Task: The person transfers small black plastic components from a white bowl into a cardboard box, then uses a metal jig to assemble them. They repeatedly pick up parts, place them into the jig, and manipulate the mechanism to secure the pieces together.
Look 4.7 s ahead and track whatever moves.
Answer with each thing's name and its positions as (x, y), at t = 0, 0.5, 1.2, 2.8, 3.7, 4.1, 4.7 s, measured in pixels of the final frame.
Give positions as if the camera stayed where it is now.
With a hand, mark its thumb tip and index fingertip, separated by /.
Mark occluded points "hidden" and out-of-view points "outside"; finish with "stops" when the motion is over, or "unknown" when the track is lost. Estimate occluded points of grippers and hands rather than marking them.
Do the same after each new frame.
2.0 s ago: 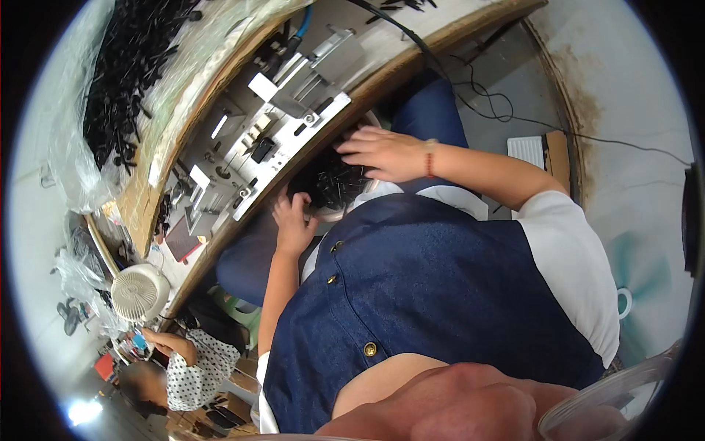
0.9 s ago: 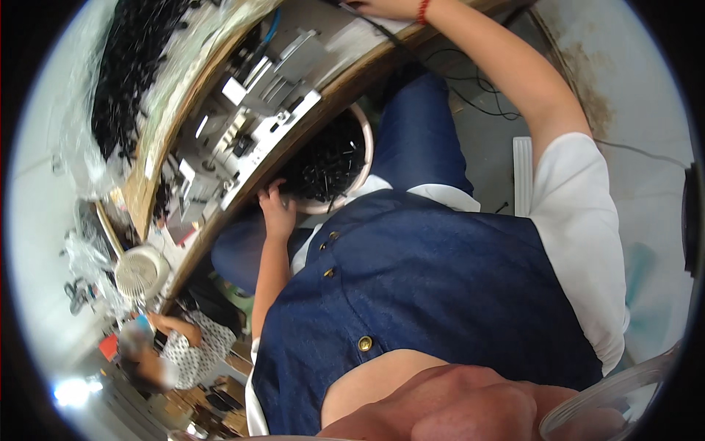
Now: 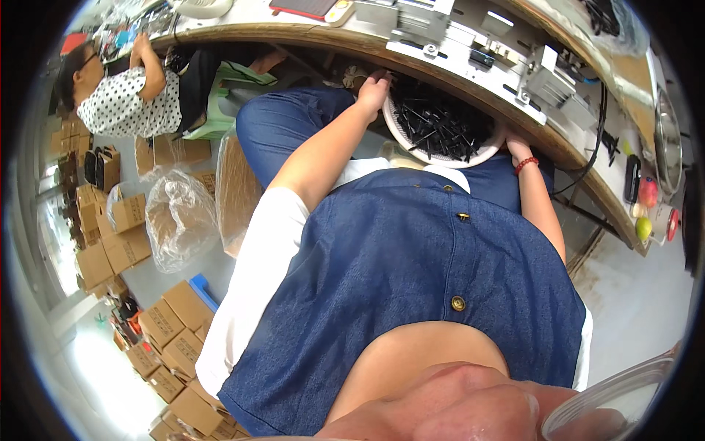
white plastic bowl: (443, 119) (362, 105) (304, 121) (252, 204) (248, 153) (327, 22) (461, 62)
plastic-lined cardboard box: (237, 193) (237, 193) (237, 193) (237, 193) (237, 193) (276, 203) (271, 202)
left hand: (388, 74)/(387, 74) (306, 64)/(308, 63) (245, 92)/(251, 91) (260, 229)/(258, 225) (217, 201)/(224, 181) (321, 246)/(317, 270) (310, 217)/(317, 217)
right hand: (500, 120)/(500, 120) (417, 120)/(418, 119) (361, 130)/(356, 128) (253, 175)/(254, 167) (244, 82)/(239, 83) outside (540, 92)/(534, 45)

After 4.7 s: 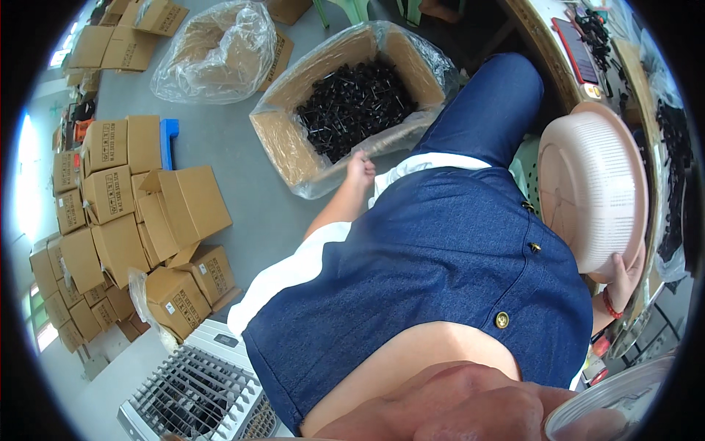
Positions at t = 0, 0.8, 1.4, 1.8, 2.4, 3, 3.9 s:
white plastic bowl: (592, 190) (552, 205) (549, 196) (550, 194) (556, 194) stops
black plastic stem part: hidden hidden hidden hidden (435, 97) (484, 132) hidden
left hand: (358, 150)/(364, 156) (387, 138)/(394, 151) (376, 146)/(366, 126) (374, 132)/(369, 131) (440, 108)/(441, 116) (485, 146)/(475, 149) (404, 109)/(402, 117)
right hand: (616, 254)/(632, 233) (533, 215)/(540, 216) (516, 212)/(522, 209) (516, 211)/(526, 202) (501, 133)/(503, 116) (510, 135)/(509, 133) (523, 138)/(521, 146)

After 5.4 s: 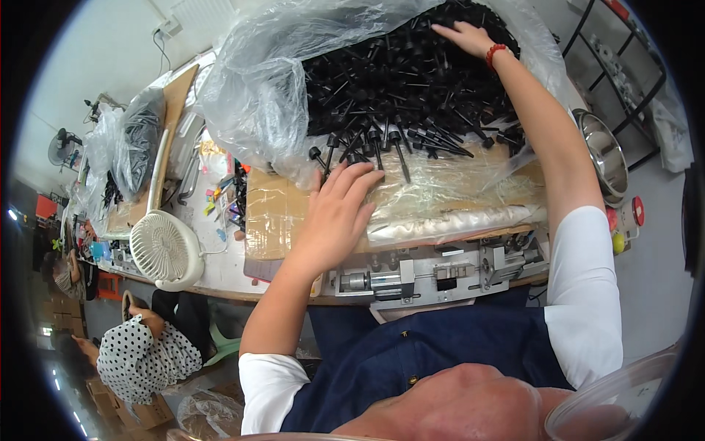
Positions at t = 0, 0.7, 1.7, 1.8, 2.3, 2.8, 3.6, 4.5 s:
black plastic stem part: hidden hidden (488, 169) (491, 164) (455, 276) (446, 263) (447, 272) hidden
black plastic stem part: hidden hidden (413, 171) (403, 169) (389, 172) (386, 209) (377, 276) (445, 271)
left hand: (372, 202)/(380, 172) (369, 191)/(376, 172) (407, 172)/(406, 162) (400, 165)/(398, 156) (391, 154)/(367, 103) (389, 200)/(385, 180) (388, 303)/(394, 283) (448, 296)/(449, 284)
right hand: (439, 33)/(454, 27) (411, 87)/(422, 61) (484, 173)/(488, 160) (491, 175)/(494, 161) (455, 299)/(462, 288) (439, 291)/(450, 281) (439, 298)/(451, 280) (514, 173)/(511, 160)

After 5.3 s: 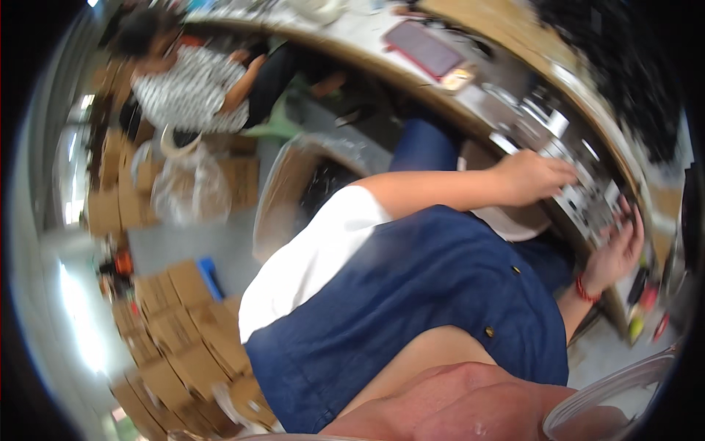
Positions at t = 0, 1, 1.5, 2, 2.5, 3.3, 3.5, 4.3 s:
black plastic stem part: hidden hidden (572, 191) (563, 164) (566, 170) hidden hidden hidden
black plastic stem part: hidden hidden hidden hidden (571, 44) (562, 175) (566, 174) (566, 166)
black plastic stem part: hidden hidden hidden hidden hidden hidden (669, 179) (625, 201)
left hand: (555, 195)/(569, 181) (553, 196)/(569, 179) (604, 89)/(614, 90) (589, 60)/(590, 58) (570, 58)/(576, 40) (552, 195)/(561, 185) (553, 195)/(563, 184) (552, 191)/(567, 176)
right hand: (628, 222)/(633, 203) (609, 210)/(613, 192) (559, 214)/(569, 204) (549, 188)/(557, 179) (564, 176)/(578, 168) (673, 185)/(669, 171) (672, 197)/(667, 184) (627, 224)/(629, 210)

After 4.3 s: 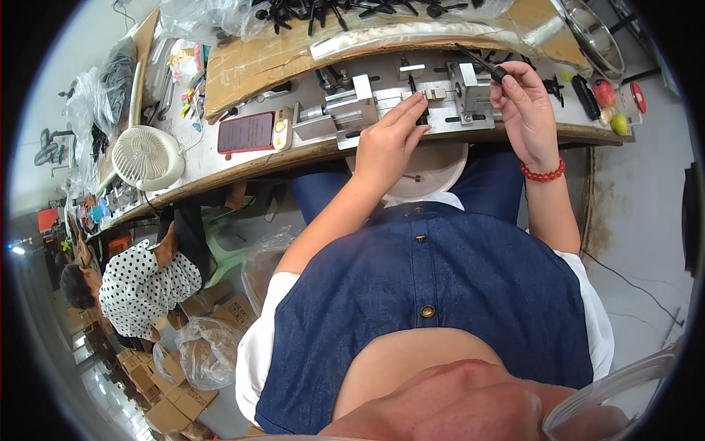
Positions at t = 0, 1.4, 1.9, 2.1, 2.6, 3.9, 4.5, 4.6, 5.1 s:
black plastic stem part: (485, 65) (413, 108) hidden hidden hidden hidden hidden hidden hidden
black plastic stem part: hidden (321, 11) (409, 101) (413, 101) (413, 97) hidden hidden hidden hidden
black plastic stem part: hidden hidden hidden hidden (456, 33) (419, 148) hidden hidden hidden
black plastic stem part: hidden hidden hidden hidden hidden (346, 20) (415, 97) (417, 94) (417, 100)
left hand: (426, 127)/(425, 103) outside (409, 129)/(412, 109) (420, 129)/(418, 115) (421, 126)/(423, 102) (337, 11)/(338, 2) (424, 129)/(424, 116) (425, 127)/(425, 114) (414, 112)/(416, 87)
right hand: (507, 79)/(498, 65) (420, 102)/(428, 84) (439, 4)/(447, 1) outside (478, 46)/(464, 32) (423, 23)/(421, 8) outside outside (452, 97)/(449, 80)

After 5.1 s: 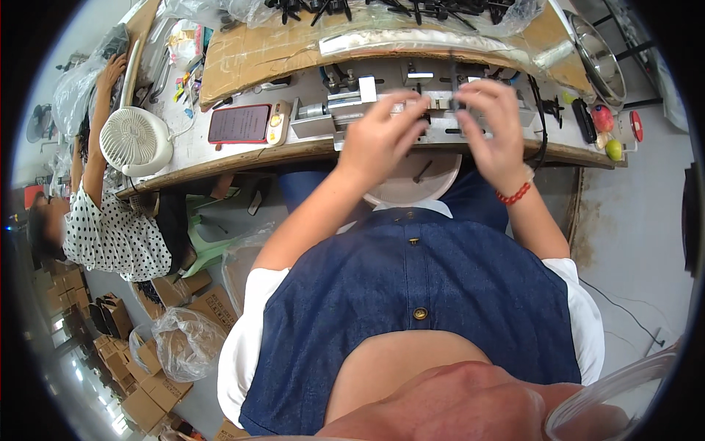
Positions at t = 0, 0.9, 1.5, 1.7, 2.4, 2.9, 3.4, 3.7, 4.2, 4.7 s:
black plastic stem part: (456, 88) (429, 149) hidden hidden hidden hidden hidden hidden hidden hidden
black plastic stem part: hidden (424, 103) (419, 104) (422, 118) hidden hidden hidden hidden hidden hidden
black plastic stem part: hidden hidden hidden hidden (411, 102) (412, 154) hidden hidden hidden hidden
black plastic stem part: hidden hidden hidden hidden hidden (345, 16) (413, 104) (412, 101) (419, 169) (419, 169)
black plastic stem part: hidden hidden hidden hidden hidden hidden hidden (494, 33) (415, 110) (432, 133)
left hand: (418, 121)/(424, 97) (423, 130)/(427, 116) (426, 138)/(431, 120) (393, 102)/(416, 83) (345, 2)/outside (352, 34)/(352, 11) (418, 137)/(419, 122) (421, 136)/(424, 117) (321, 11)/outside (388, 93)/(390, 78)
right hand: (460, 112)/(460, 95) (452, 19)/(459, 10) outside (469, 11)/(473, 4) (422, 135)/(417, 121) (440, 38)/(447, 29) outside (458, 26)/(465, 13) (426, 140)/(421, 127) (453, 72)/(453, 57)

